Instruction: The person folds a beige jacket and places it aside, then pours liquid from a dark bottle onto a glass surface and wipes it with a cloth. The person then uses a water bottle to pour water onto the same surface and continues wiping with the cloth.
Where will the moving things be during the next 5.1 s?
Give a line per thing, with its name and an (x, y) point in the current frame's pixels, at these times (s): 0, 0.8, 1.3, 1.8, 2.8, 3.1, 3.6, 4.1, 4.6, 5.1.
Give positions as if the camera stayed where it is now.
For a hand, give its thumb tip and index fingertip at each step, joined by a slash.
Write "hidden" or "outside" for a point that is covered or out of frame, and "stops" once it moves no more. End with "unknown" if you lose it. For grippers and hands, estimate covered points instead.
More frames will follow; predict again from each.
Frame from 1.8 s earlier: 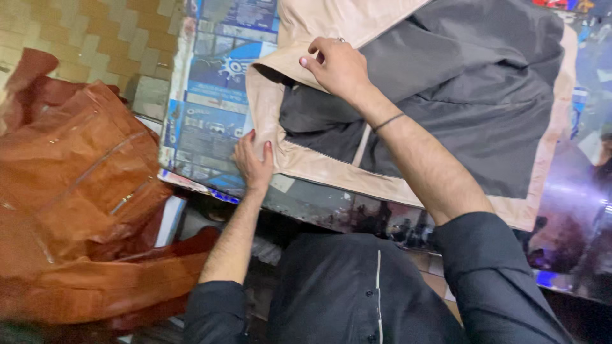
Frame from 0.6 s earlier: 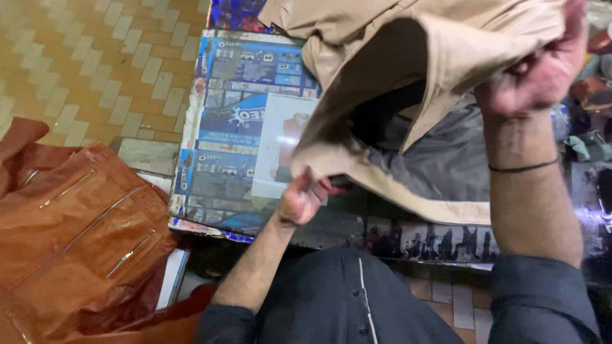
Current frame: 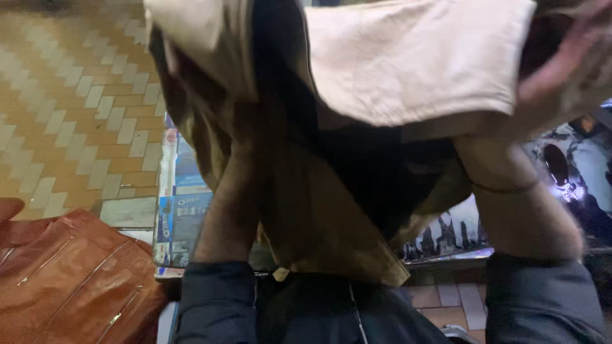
beige leather jacket: (335, 124) (337, 121) (321, 119) (352, 115) (324, 153) (323, 157) (317, 156) (321, 156) stops
left hand: (278, 95)/(278, 83) (339, 198)/(333, 171) (195, 145)/(199, 137) (257, 157)/(259, 156) (354, 236)/(344, 221) (344, 227)/(335, 216) (342, 232)/(332, 213) (311, 224)/(316, 226) (333, 219)/(333, 216) (336, 221)/(333, 215)
right hand: (428, 11)/(432, 13) (385, 223)/(398, 221) (417, 209)/(410, 196) (470, 166)/(476, 161) (366, 228)/(362, 233) (346, 232)/(343, 230) (344, 223)/(338, 222) (342, 227)/(340, 228) (351, 220)/(346, 219) (350, 220)/(346, 215)

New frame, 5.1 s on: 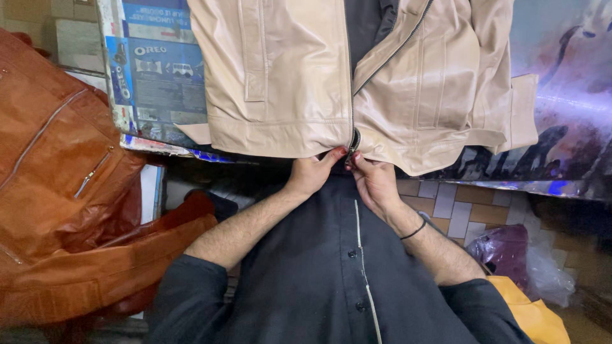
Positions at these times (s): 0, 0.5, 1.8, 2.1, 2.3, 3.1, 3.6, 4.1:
beige leather jacket: (354, 67) (358, 67) (387, 59) (386, 45) (390, 53) (339, 167) (347, 234) (396, 11)
left hand: (342, 151)/(342, 142) (346, 154)/(344, 144) (330, 182)/(331, 182) (315, 197)/(314, 182) (311, 209)/(312, 196) (231, 32)/(221, 5) (12, 205)/(1, 173) outside
right hand: (359, 154)/(356, 146) (362, 154)/(361, 146) outside unknown

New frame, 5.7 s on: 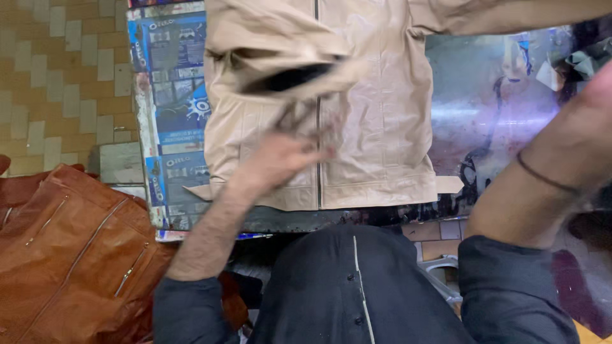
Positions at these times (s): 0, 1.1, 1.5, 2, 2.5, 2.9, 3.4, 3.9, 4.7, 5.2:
beige leather jacket: (320, 100) (345, 135) (323, 119) (323, 112) (335, 150) (498, 282) outside outside hidden hidden
left hand: (293, 157)/(312, 153) (150, 141)/(184, 117) (246, 136)/(237, 124) (247, 140)/(240, 129) (265, 113)/(262, 103) (307, 117)/(301, 104) (348, 132)/(351, 119) (411, 127)/(385, 99) (407, 126)/(402, 105) (402, 120)/(394, 101)
right hand: (499, 113)/(497, 68) (520, 151)/(511, 145) (391, 96)/(405, 70) (359, 81)/(373, 42) (400, 190)/(401, 182) outside outside outside outside outside

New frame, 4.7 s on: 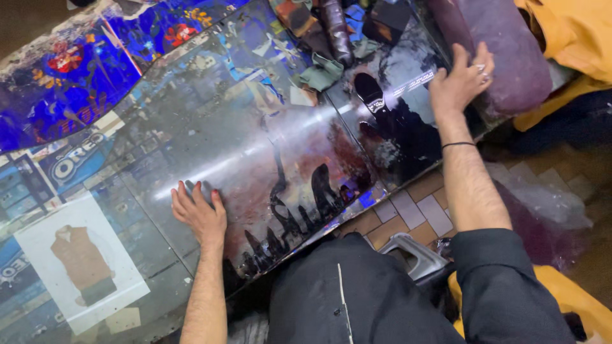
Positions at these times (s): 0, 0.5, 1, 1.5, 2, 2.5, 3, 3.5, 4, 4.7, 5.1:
dark bottle: (336, 31) outside (284, 72) (249, 218) (259, 228) (260, 228) (277, 200) (280, 186) (311, 169) (334, 174) (333, 178)
dark stained sponge pad: (387, 21) (387, 21) (387, 21) (387, 21) (345, 33) (380, 87) (342, 87) (338, 123) (383, 134) (367, 136) (358, 137)
left hand: (215, 193)/(198, 183) (207, 192)/(189, 185) (246, 189)/(219, 173) (272, 212)/(239, 201) (281, 222)/(246, 212) (285, 223)/(246, 214) (294, 207)/(258, 188) (294, 198)/(264, 178) (320, 189)/(296, 162) (335, 194)/(314, 164) (336, 199)/(314, 168)
right hand: (438, 72)/(449, 47) (315, 23)/(338, 0) (286, 102)/(300, 68) (302, 155)/(297, 132) (347, 48)/(355, 18) (402, 83)/(371, 80) (336, 95)/(331, 74) (336, 131)/(334, 123) (400, 129)/(374, 127) (368, 144)/(363, 125) (364, 146)/(367, 125)

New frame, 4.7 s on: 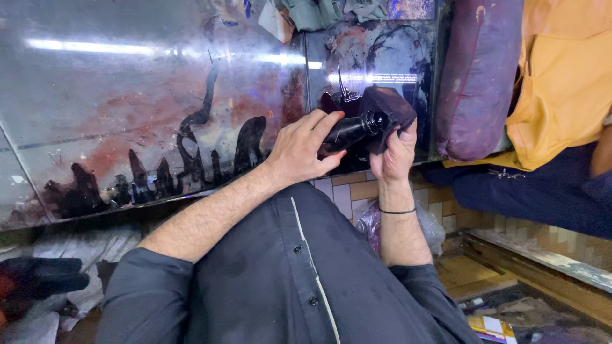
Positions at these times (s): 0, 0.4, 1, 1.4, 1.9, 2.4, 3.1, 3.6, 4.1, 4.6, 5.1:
dark bottle: (350, 133) (349, 137) (346, 137) (338, 136) (299, 135) (221, 153) (271, 144) (311, 152) (311, 157) stops
dark stained sponge pad: (387, 113) (373, 108) (384, 121) (395, 116) (423, 134) (376, 152) (354, 105) (370, 134) (347, 144) (356, 150) (348, 149)
left hand: (341, 154)/(339, 113) (341, 159)/(340, 116) (342, 159)/(338, 118) (340, 155)/(338, 114) (308, 154)/(294, 112) (249, 168)/(207, 134) (283, 165)/(264, 126) (308, 174)/(304, 134) stops
right hand: (395, 121)/(401, 99) (386, 121)/(399, 102) (382, 138)/(403, 113) (369, 138)/(382, 113) (419, 140)/(433, 119) (382, 154)/(392, 149) (373, 98)/(371, 88) (395, 144)/(381, 120) (359, 148)/(371, 126) (376, 150)/(378, 130) (358, 154)/(370, 130)

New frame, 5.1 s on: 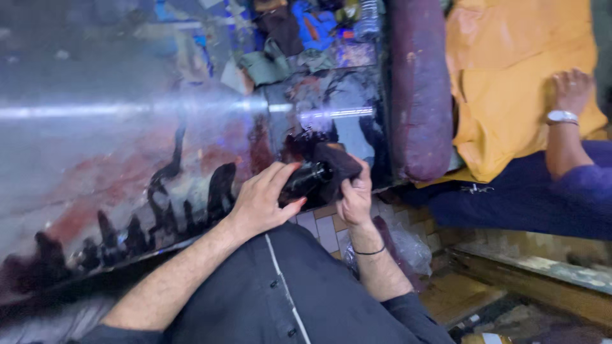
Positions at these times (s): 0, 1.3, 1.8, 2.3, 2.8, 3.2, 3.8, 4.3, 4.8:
dark bottle: (302, 181) (266, 179) (268, 182) (270, 180) (296, 185) (300, 189) (294, 187) (289, 189) (254, 179)
dark stained sponge pad: (338, 168) (307, 125) (321, 96) (329, 159) (349, 160) (337, 174) (349, 163) (320, 157) (358, 49)
left hand: (302, 201)/(296, 164) (278, 197)/(256, 163) (281, 199)/(260, 165) (282, 197)/(261, 164) (299, 204)/(287, 168) (302, 206)/(292, 171) (298, 207)/(286, 171) (293, 206)/(280, 171) (268, 196)/(243, 163)
right hand: (344, 174)/(352, 151) (303, 127)/(301, 118) (320, 93)/(324, 87) (324, 164)/(322, 156) (372, 162)/(353, 146) (344, 173)/(347, 153) (356, 172)/(357, 152) (331, 165)/(331, 143) (359, 68)/(362, 47)

